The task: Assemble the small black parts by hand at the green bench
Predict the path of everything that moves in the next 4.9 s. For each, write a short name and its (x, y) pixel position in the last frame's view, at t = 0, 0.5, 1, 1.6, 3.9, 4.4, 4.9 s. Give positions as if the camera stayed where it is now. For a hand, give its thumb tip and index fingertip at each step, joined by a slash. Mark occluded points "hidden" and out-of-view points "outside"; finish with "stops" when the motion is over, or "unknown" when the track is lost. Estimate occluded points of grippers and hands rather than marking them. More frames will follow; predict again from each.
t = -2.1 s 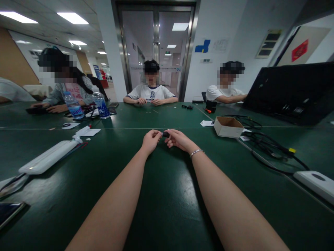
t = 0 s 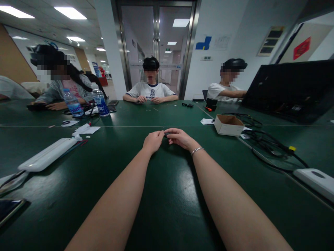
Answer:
small black plastic part: (166, 135) (165, 134) (165, 134) (164, 139) hidden hidden (130, 167)
right hand: (166, 137)/(164, 133) (166, 137)/(165, 132) (166, 136)/(165, 132) (162, 143)/(162, 137) unknown

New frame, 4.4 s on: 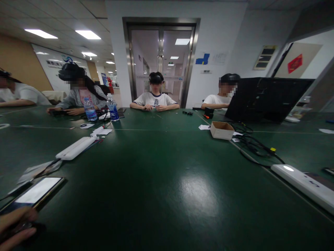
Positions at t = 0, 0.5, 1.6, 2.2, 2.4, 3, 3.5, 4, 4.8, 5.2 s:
small black plastic part: hidden (141, 156) (165, 135) stops

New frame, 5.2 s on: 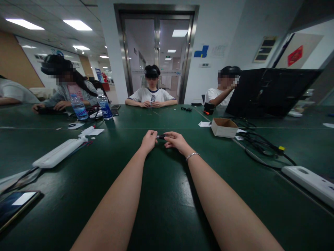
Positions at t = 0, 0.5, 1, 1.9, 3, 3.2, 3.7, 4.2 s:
right hand: (164, 139)/(164, 134) (165, 138)/(164, 134) (165, 138)/(164, 135) (165, 138)/(164, 134) (165, 139)/(164, 134) (164, 139)/(164, 134) (164, 138)/(164, 134) (163, 134)/(166, 141)

